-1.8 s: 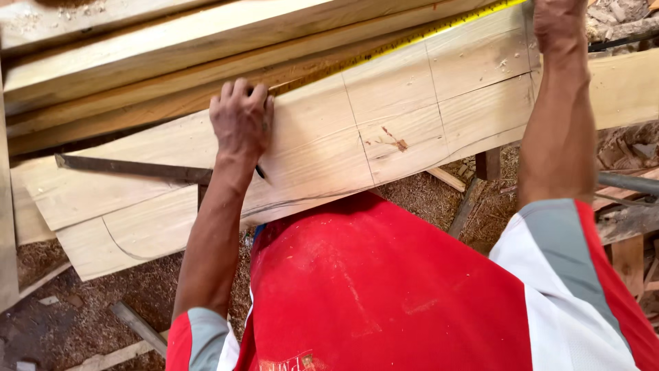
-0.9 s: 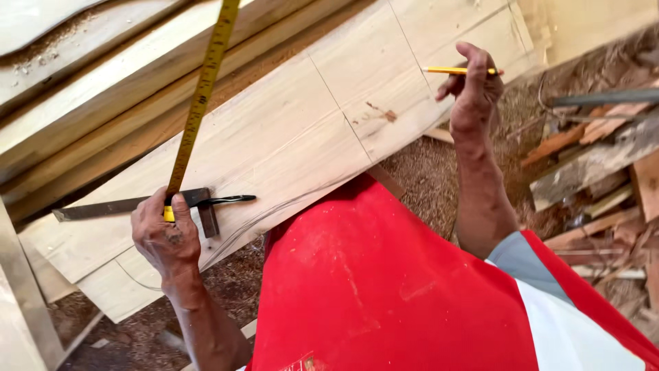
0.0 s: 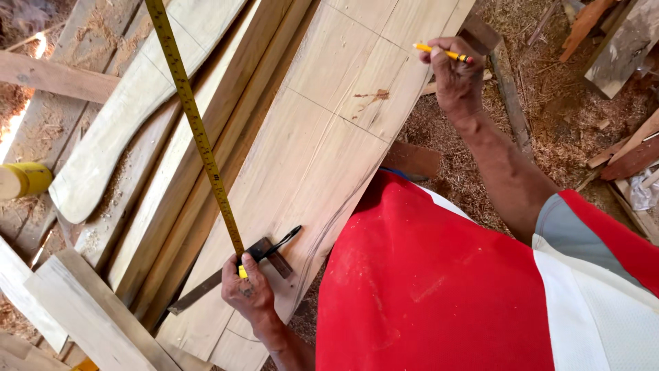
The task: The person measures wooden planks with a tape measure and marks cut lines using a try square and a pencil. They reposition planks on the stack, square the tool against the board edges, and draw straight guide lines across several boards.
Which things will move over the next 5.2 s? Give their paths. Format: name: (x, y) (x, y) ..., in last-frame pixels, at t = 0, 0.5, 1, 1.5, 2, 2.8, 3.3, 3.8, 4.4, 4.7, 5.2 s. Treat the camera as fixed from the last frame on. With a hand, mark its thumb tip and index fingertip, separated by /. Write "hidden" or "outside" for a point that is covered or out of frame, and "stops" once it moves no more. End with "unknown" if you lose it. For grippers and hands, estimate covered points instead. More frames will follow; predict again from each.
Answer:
yellow pencil: (444, 53) (432, 64) (432, 61) (423, 78) (409, 100) (439, 80) (444, 52) (436, 54) (412, 118) (407, 127) (368, 8)
right hand: (438, 46)/(430, 45) (424, 57)/(419, 57) (424, 54)/(420, 55) (412, 71)/(409, 76) (396, 97)/(394, 99) (430, 73)/(425, 80) (437, 48)/(430, 51) (427, 53)/(422, 54) (401, 115)/(398, 111) (398, 126)/(392, 122) (364, 5)/(359, 11)

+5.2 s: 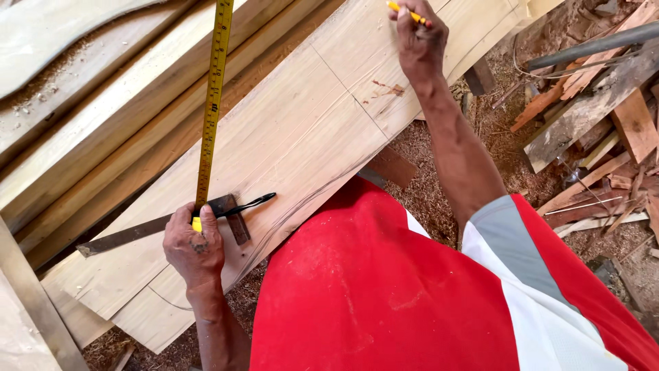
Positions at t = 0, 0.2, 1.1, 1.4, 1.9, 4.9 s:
yellow and black tape measure: (198, 222) (198, 221) (197, 225) (196, 224) (105, 175) (71, 113)
yellow pencil: (409, 13) (406, 5) (377, 55) (399, 11) (363, 141) hidden
dark metal try square: (148, 228) (148, 228) (148, 228) (148, 228) (148, 228) (75, 258)
pale plank with a dark knot: (286, 107) (286, 107) (286, 107) (286, 107) (286, 107) (278, 120)
left hand: (206, 205)/(197, 204) (206, 204)/(197, 205) (206, 208)/(198, 207) (204, 208)/(195, 208) (119, 159)/(110, 160) (94, 281)/(76, 266)
right hand: (407, 8)/(399, 11) outside/(395, 3) (370, 49)/(364, 49) (385, 5)/(378, 10) (358, 137)/(349, 125) unknown

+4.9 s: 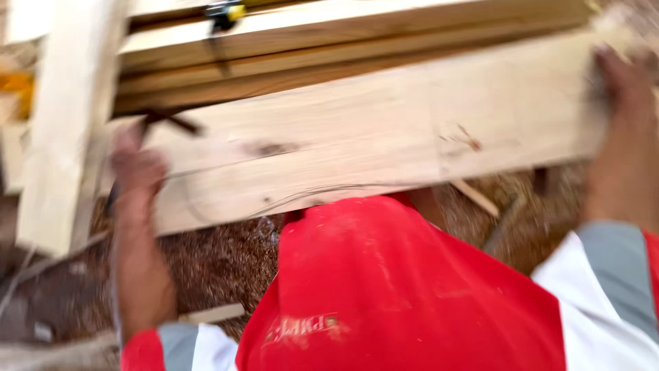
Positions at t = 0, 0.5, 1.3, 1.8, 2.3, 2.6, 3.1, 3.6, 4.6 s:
yellow pencil: hidden hidden hidden hidden hidden hidden (445, 193) (438, 244) (468, 203)
dark metal try square: (157, 118) (112, 139) (61, 179) (65, 171) (86, 152) (160, 93) (436, 114) (424, 188) (438, 183)
pale plank with a dark knot: (360, 115) (358, 117) (384, 169) (378, 172) (381, 165) (381, 164) (367, 152) (379, 159) (413, 158)
left hand: (149, 149)/(144, 129) (118, 157)/(128, 174) (75, 182)/(78, 194) (76, 179)/(78, 187) (64, 172)/(65, 175) (121, 99)/(151, 110) (435, 152)/(445, 132) (396, 200)/(414, 137) (390, 194)/(418, 146)

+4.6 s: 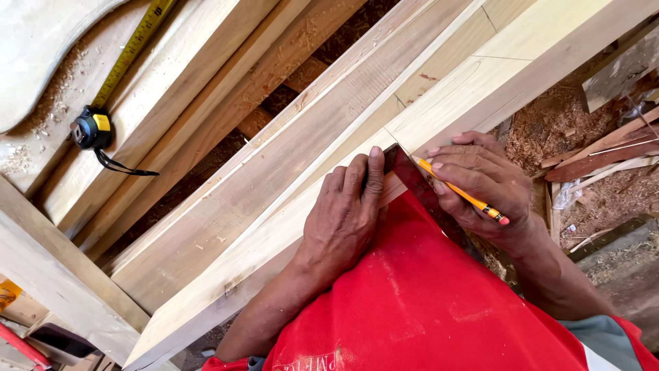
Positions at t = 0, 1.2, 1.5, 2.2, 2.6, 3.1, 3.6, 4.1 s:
yellow pencil: (460, 192) (516, 173) (574, 105) (570, 121) (575, 117) (571, 108) (561, 92) (620, 137)
dark metal try square: (417, 185) (416, 188) (481, 158) (505, 132) (521, 120) (520, 116) (518, 116) (426, 170)
pale plank with a dark knot: (376, 170) (371, 160) (402, 138) (414, 134) (422, 131) (414, 130) (394, 141) (365, 145)
left hand: (376, 201)/(374, 148) (371, 193)/(365, 134) (429, 161)/(420, 91) (456, 151)/(457, 80) (469, 142)/(474, 66) (469, 138)/(472, 57) (451, 132)/(467, 43) (398, 167)/(370, 92)
right hand: (436, 179)/(437, 168) (486, 160)/(485, 162) (554, 88)/(546, 78) (549, 105)/(541, 94) (554, 99)/(547, 88) (550, 95)/(547, 78) (546, 84)/(538, 72) (600, 120)/(595, 112)

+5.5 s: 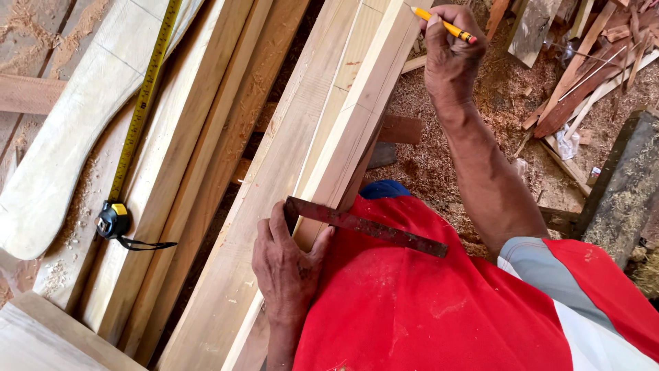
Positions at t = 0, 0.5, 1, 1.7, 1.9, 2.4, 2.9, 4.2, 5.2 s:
yellow pencil: (443, 25) (420, 82) (403, 109) (438, 23) (454, 23) outside outside hidden outside
dark metal try square: (355, 223) (354, 224) (354, 223) (352, 217) (342, 211) (217, 188) (220, 186) (203, 213) (203, 213)
pale plank with a dark knot: (335, 165) (333, 169) (333, 167) (332, 166) (331, 160) (331, 160) (335, 145) (271, 141) (262, 144)
pale plank with a curved pencil outline: (324, 129) (324, 129) (324, 129) (324, 129) (324, 129) (324, 129) (324, 129) (324, 129) (331, 159)
left hand: (332, 231)/(280, 202) (331, 231)/(281, 202) (332, 231)/(282, 202) (331, 230)/(279, 200) (284, 226)/(259, 204) (198, 228)/(180, 233) (201, 226)/(185, 235) (244, 253)/(217, 243) (231, 370)/outside
right hand: (435, 14)/(429, 18) (408, 72)/(403, 72) (391, 103)/(390, 99) (427, 16)/(423, 15) (443, 17)/(438, 18) outside outside outside outside

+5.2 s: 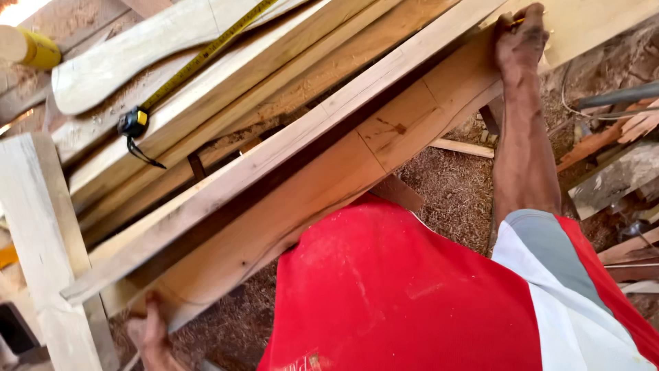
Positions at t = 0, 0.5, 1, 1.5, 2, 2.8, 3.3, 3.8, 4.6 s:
yellow pencil: (517, 21) (533, 64) (552, 115) (482, 132) (483, 145) (459, 192) (432, 214) (429, 228) (362, 229)
dark metal try square: (200, 165) (200, 165) (200, 165) (200, 165) (200, 165) (200, 165) (200, 165) (211, 158) (183, 312)
pale plank with a curved pencil outline: (324, 185) (337, 160) (329, 175) (323, 186) (305, 191) stops
left hand: (149, 293)/(141, 292) (133, 280)/(119, 291) (150, 232)/(114, 229) (278, 232)/(276, 202) (116, 162)/(103, 150) (203, 168)/(213, 162) (193, 161)/(202, 158) (189, 165)/(199, 165) (88, 215)/(68, 191)

